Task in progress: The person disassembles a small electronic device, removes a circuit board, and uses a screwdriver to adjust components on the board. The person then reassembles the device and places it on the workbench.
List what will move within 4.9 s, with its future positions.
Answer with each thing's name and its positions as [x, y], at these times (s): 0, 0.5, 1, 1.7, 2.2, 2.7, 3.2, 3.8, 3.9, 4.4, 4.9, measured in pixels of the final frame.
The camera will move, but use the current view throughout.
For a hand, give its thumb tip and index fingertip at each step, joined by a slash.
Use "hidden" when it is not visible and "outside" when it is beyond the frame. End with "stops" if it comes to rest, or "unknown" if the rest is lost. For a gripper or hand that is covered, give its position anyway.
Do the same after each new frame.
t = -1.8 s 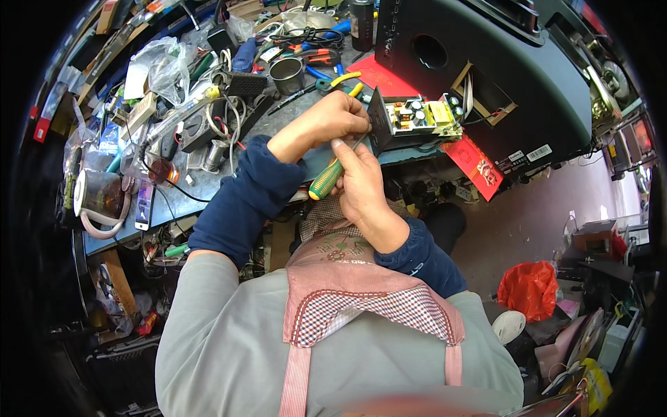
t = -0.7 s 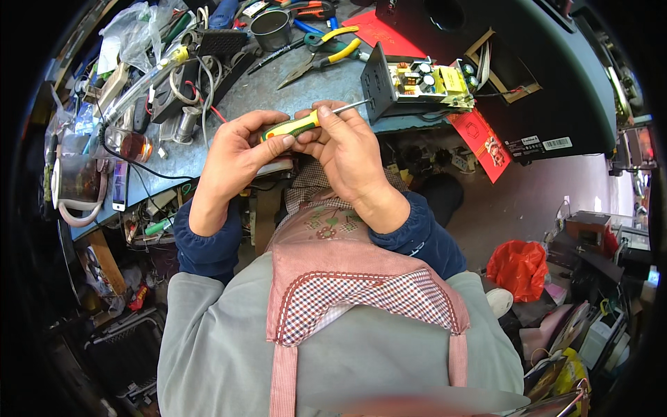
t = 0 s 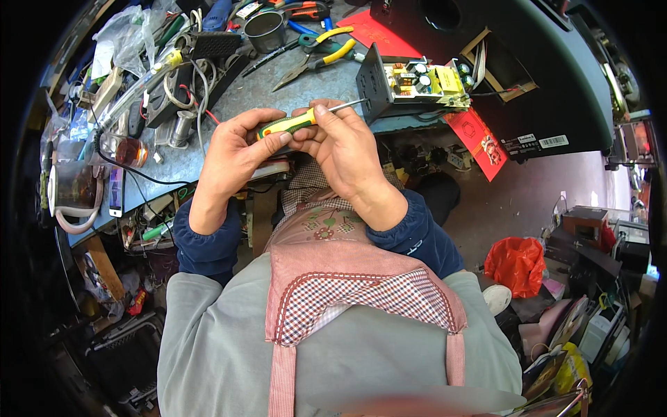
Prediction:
green and yellow screwdriver: [303, 120] [304, 106] [297, 101] [301, 97] [299, 97] [286, 105] [282, 113] [298, 124] [296, 127] [300, 145] [299, 139]
left hand: [284, 136]/[282, 118] [284, 122]/[281, 99] [278, 107]/[281, 95] [270, 79]/[278, 94] [262, 72]/[272, 92] [244, 92]/[256, 93] [249, 105]/[256, 99] [351, 96]/[350, 89] [355, 98]/[350, 93] [335, 62]/[329, 73] [274, 80]/[265, 90]
right hand: [323, 107]/[313, 104] [378, 121]/[406, 101] [363, 117]/[376, 92] [368, 123]/[393, 99] [308, 99]/[306, 89] [297, 96]/[302, 92] [293, 94]/[300, 95] [308, 97]/[310, 104] [304, 107]/[310, 108] [298, 129]/[304, 123] [312, 122]/[315, 120]

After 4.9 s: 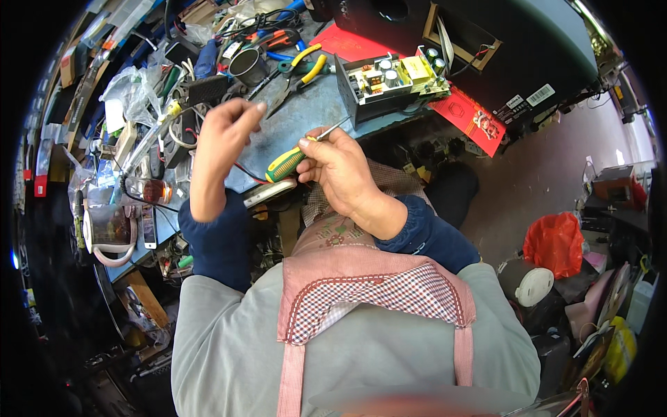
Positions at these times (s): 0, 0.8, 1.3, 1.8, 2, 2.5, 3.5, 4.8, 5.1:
green and yellow screwdriver: [297, 155] [297, 153] [297, 152] [302, 135] [300, 135] [296, 136] [308, 155] [296, 144] [298, 141]
left hand: [264, 108]/[261, 118] [278, 171]/[278, 157] [278, 169]/[278, 155] [280, 152]/[273, 132] [279, 153]/[275, 134] [261, 123]/[272, 133] [270, 140]/[291, 162] [270, 151]/[278, 153] [273, 149]/[278, 145]
right hand: [304, 139]/[308, 136] [304, 142]/[307, 135] [305, 142]/[307, 133] [357, 133]/[370, 122] [356, 131]/[367, 126] [357, 131]/[367, 128] [314, 151]/[304, 150] [304, 138]/[291, 142] [306, 136]/[293, 137]

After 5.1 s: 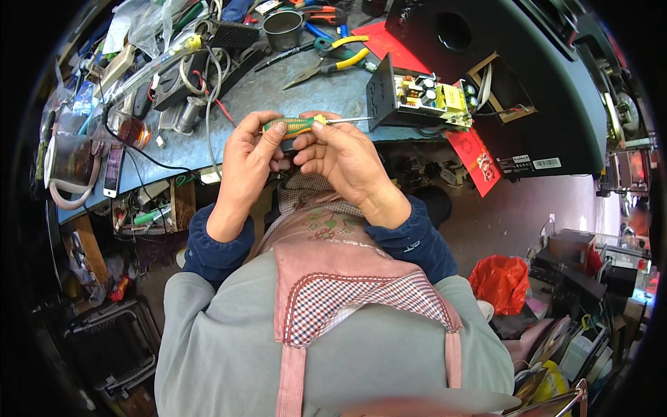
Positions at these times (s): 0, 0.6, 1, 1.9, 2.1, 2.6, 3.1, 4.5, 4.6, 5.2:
green and yellow screwdriver: [308, 124] [324, 126] [326, 126] [332, 144] [333, 151] [329, 142] [323, 146] [335, 155] [337, 156] [339, 192]
left hand: [280, 124]/[283, 121] [274, 118]/[280, 119] [274, 118]/[281, 112] [360, 112]/[358, 105] [358, 123]/[350, 121] [357, 122]/[348, 118] [358, 127]/[347, 122] [362, 130]/[359, 124] [362, 130]/[359, 124] [357, 110]/[351, 118]
right hand: [320, 122]/[303, 118] [315, 113]/[305, 122] [316, 113]/[313, 126] [316, 113]/[307, 133] [310, 120]/[300, 134] [301, 128]/[301, 123] [301, 133]/[297, 128] [310, 130]/[307, 133] [312, 128]/[309, 131] [309, 156]/[315, 160]

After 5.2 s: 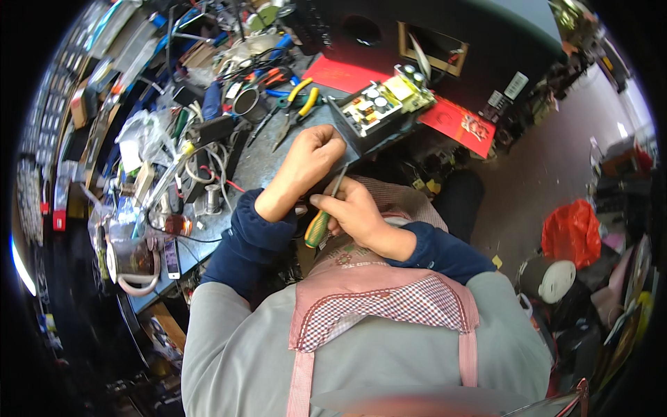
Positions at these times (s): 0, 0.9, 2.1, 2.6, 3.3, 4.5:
green and yellow screwdriver: [324, 216] [248, 168] stops
circuit board module with black panel: [379, 111] [372, 104] [352, 97] [354, 102] [356, 97] [368, 99]
left hand: [333, 142]/[334, 150] [352, 130]/[337, 86] [309, 85]/[334, 85] [314, 93]/[331, 87] [344, 93]/[356, 66] [369, 135]/[370, 86]
right hand: [312, 196]/[321, 197] [344, 177]/[342, 169] [386, 89]/[382, 99] [393, 101]/[394, 84] [379, 99]/[380, 67] [385, 111]/[392, 70]

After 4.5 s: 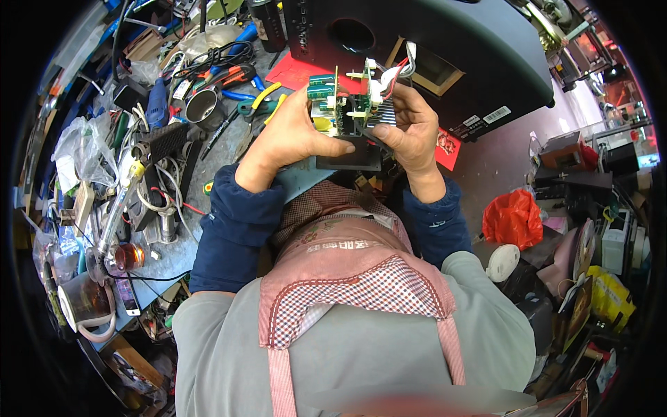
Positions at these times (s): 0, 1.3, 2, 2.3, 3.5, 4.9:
green and yellow screwdriver: [212, 188] [212, 188] [212, 188] [212, 188] [212, 188] [279, 179]
circuit board module with black panel: [350, 113] [339, 98] [327, 99] [329, 108] stops
left hand: [348, 151]/[351, 96] [329, 129]/[330, 72] [289, 95]/[315, 64] [296, 80]/[331, 70] [301, 78]/[328, 79] [303, 71]/[314, 73]
right hand: [371, 128]/[378, 83] [372, 120]/[373, 61] [340, 84]/[355, 58] [350, 85]/[356, 70] [321, 218]/[310, 206] [311, 196]/[310, 195]

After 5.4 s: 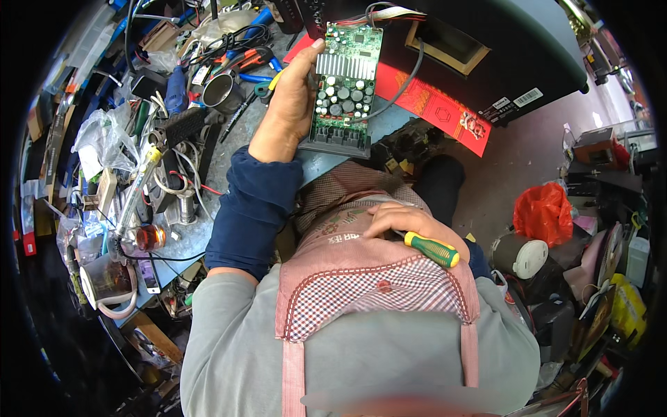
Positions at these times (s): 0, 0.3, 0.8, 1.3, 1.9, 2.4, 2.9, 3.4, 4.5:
green and yellow screwdriver: [419, 242] [412, 210] [449, 144] [399, 62] [382, 58] [383, 58] [366, 60] [356, 65] [396, 54]
left hand: [316, 41]/[346, 46] [313, 44]/[347, 46] [305, 39]/[354, 46] [316, 46]/[358, 53] [318, 52]/[357, 56] [323, 54]/[353, 52] [325, 60]/[347, 47] stops
right hand: [391, 248]/[371, 232] [385, 225]/[379, 195] [441, 163]/[512, 106] [425, 100]/[498, 46] [417, 90]/[455, 39] [402, 85]/[434, 43] [387, 82]/[392, 45] [381, 91]/[377, 39] [399, 76]/[398, 7]

